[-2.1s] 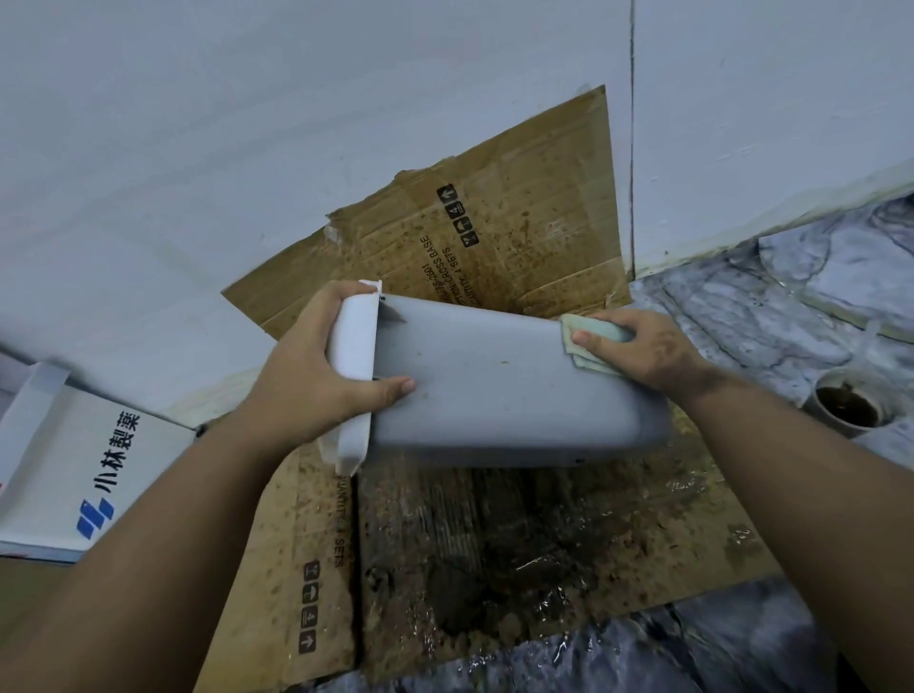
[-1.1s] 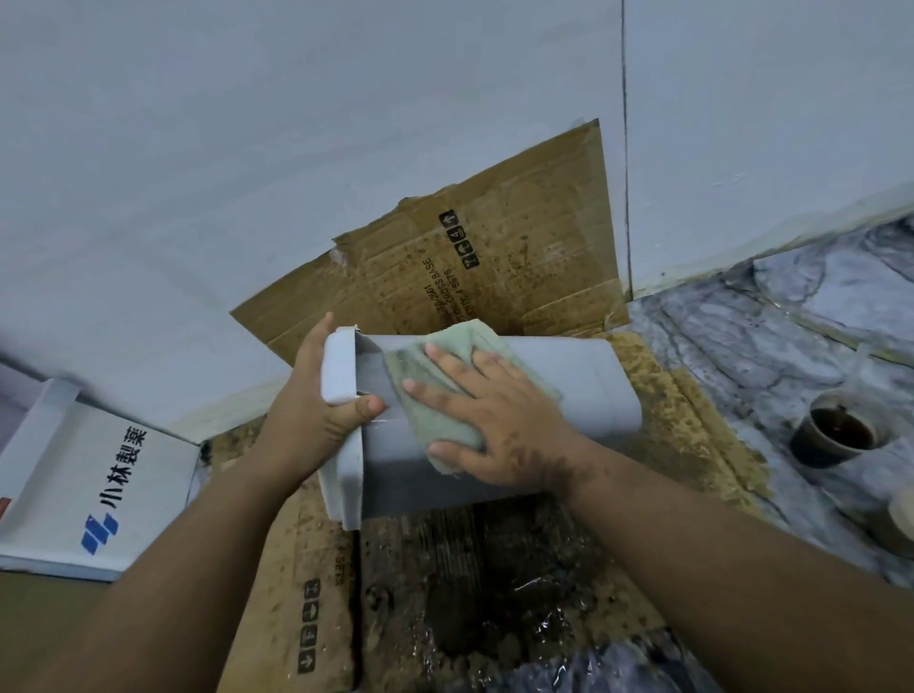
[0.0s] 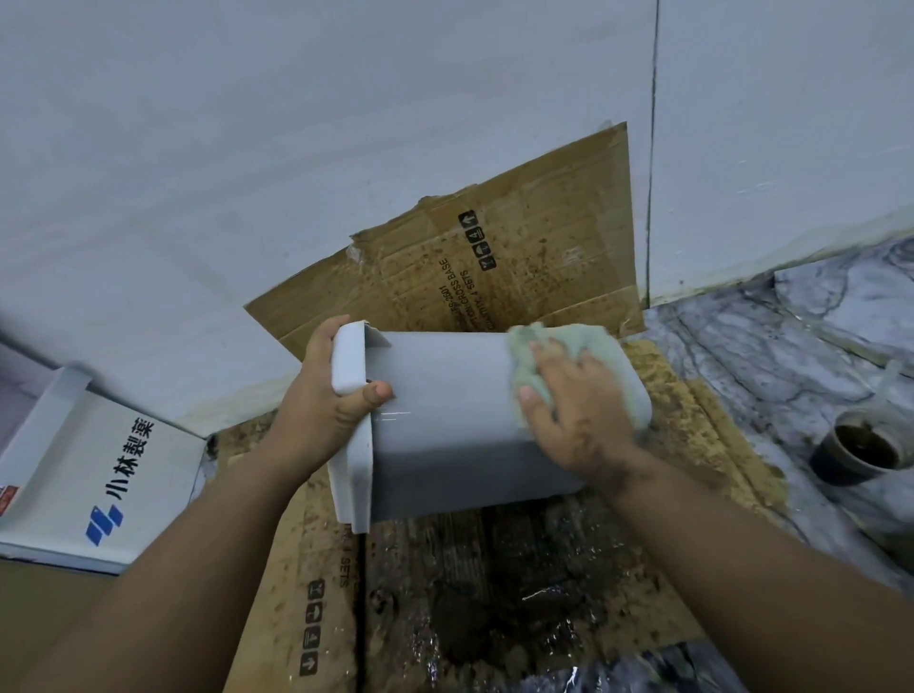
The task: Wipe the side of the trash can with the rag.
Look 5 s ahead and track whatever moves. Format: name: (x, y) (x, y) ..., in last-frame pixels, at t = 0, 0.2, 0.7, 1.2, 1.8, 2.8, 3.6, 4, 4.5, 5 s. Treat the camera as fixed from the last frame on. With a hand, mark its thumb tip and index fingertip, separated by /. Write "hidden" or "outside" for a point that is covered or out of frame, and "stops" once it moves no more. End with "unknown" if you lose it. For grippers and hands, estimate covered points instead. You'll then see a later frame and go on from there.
gray pedal trash can with white lid: (478, 419) (483, 422) (478, 418) (476, 417) (490, 421) (495, 410) (485, 410) (473, 408) (475, 403) (464, 402)
light green rag: (564, 369) (445, 377) (570, 371) (578, 348) (508, 344) (560, 346) (475, 366) (559, 361) (457, 363) (566, 341)
left hand: (397, 383)/(361, 316) (396, 383)/(363, 323) (384, 378)/(361, 318) (383, 377)/(362, 318) (405, 391)/(379, 320) (420, 359)/(383, 289) (407, 343)/(371, 285) (394, 359)/(344, 293) (402, 411)/(337, 307) (388, 405)/(324, 310)
right hand: (522, 387)/(530, 346) (403, 428)/(399, 363) (514, 393)/(527, 355) (556, 362)/(565, 323) (483, 356)/(485, 316) (519, 367)/(529, 322) (433, 413)/(439, 353) (531, 408)/(548, 348) (431, 408)/(423, 351) (538, 377)/(565, 317)

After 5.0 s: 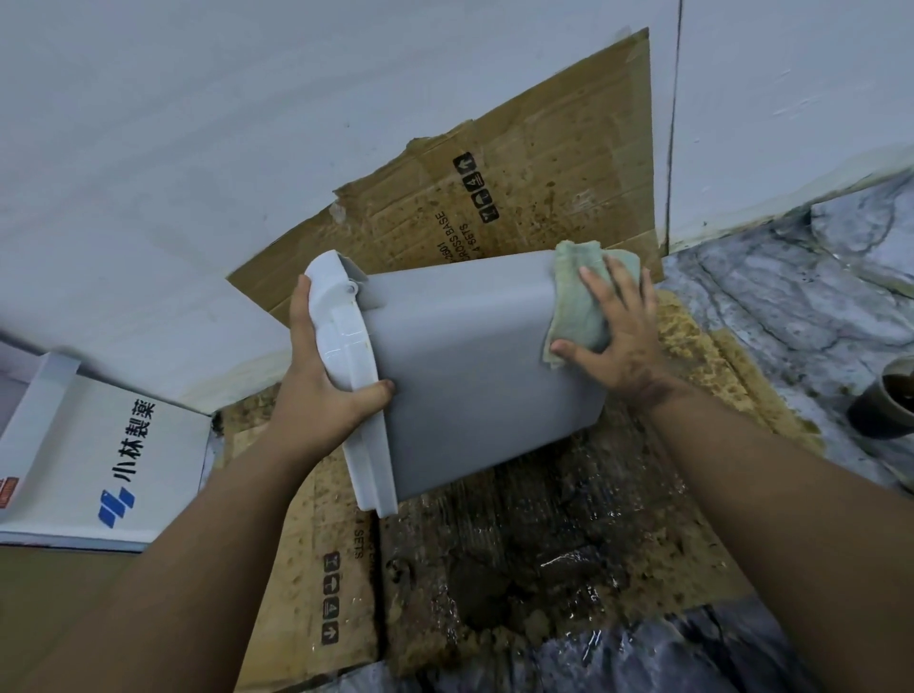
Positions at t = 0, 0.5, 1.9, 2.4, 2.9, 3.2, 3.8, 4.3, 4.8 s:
gray pedal trash can with white lid: (471, 372) (462, 399) (465, 400) (459, 394) (442, 395) (436, 411) (471, 356) (480, 346) (484, 348)
light green rag: (583, 297) (564, 286) (519, 273) (470, 295) (397, 253) (401, 331) (474, 215) (480, 194) (529, 267)
left hand: (386, 380)/(305, 277) (353, 345)/(299, 263) (441, 334)/(391, 271) (421, 337)/(389, 279) (397, 335)/(357, 290) (359, 347)/(330, 304) (481, 336)/(441, 267) (507, 328)/(464, 258) (516, 329)/(471, 258)
right hand: (552, 339)/(581, 270) (540, 311)/(566, 251) (545, 269)/(552, 233) (477, 341)/(470, 284) (400, 286)/(399, 236) (400, 372)/(391, 313) (472, 220)/(460, 196) (459, 184)/(467, 172) (522, 298)/(530, 256)

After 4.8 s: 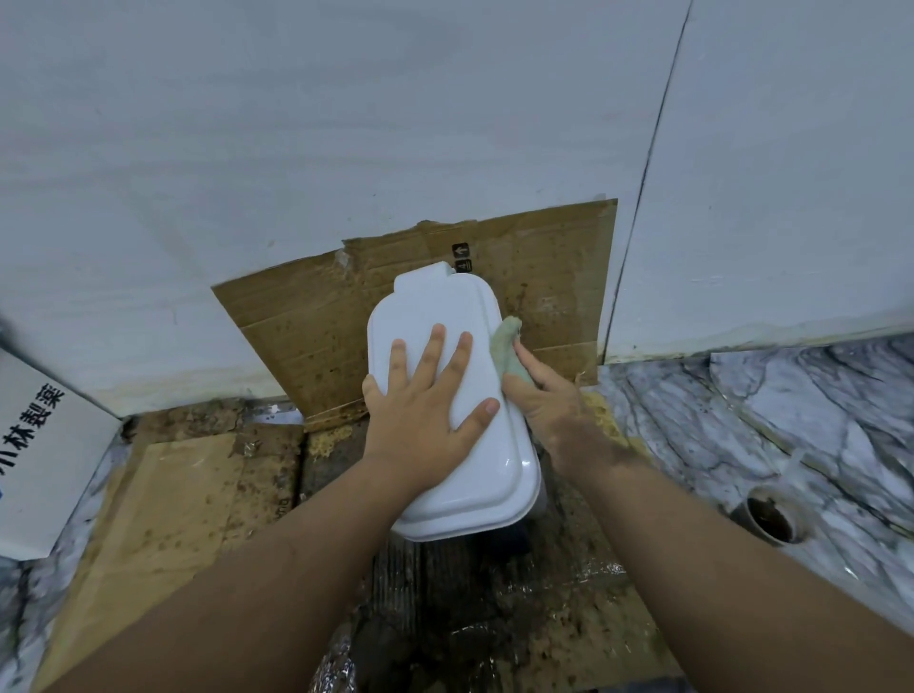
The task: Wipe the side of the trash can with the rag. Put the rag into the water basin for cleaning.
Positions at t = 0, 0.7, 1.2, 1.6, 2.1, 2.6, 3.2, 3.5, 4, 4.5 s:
gray pedal trash can with white lid: (460, 407) (473, 410) (500, 397) (482, 399) (486, 424) (483, 431) (483, 431) (483, 439) (546, 453) (546, 453)
light green rag: (507, 350) (552, 450) (545, 298) (538, 329) (542, 349) (570, 431) (568, 452) (575, 488) outside outside
left hand: (491, 397)/(464, 332) (517, 401)/(496, 334) (516, 412)/(500, 352) (490, 376)/(420, 340) (482, 397)/(425, 346) (483, 395)/(430, 345) (481, 394)/(431, 347) (485, 410)/(430, 399) (740, 402)/(626, 318) outside
right hand: (499, 373)/(508, 341) (539, 464)/(550, 423) (543, 282)/(525, 292) (536, 337)/(533, 372) (537, 351)/(518, 374) (564, 434)/(557, 409) (562, 454)/(559, 428) (561, 481)/(556, 461) (909, 336)/(882, 310) outside

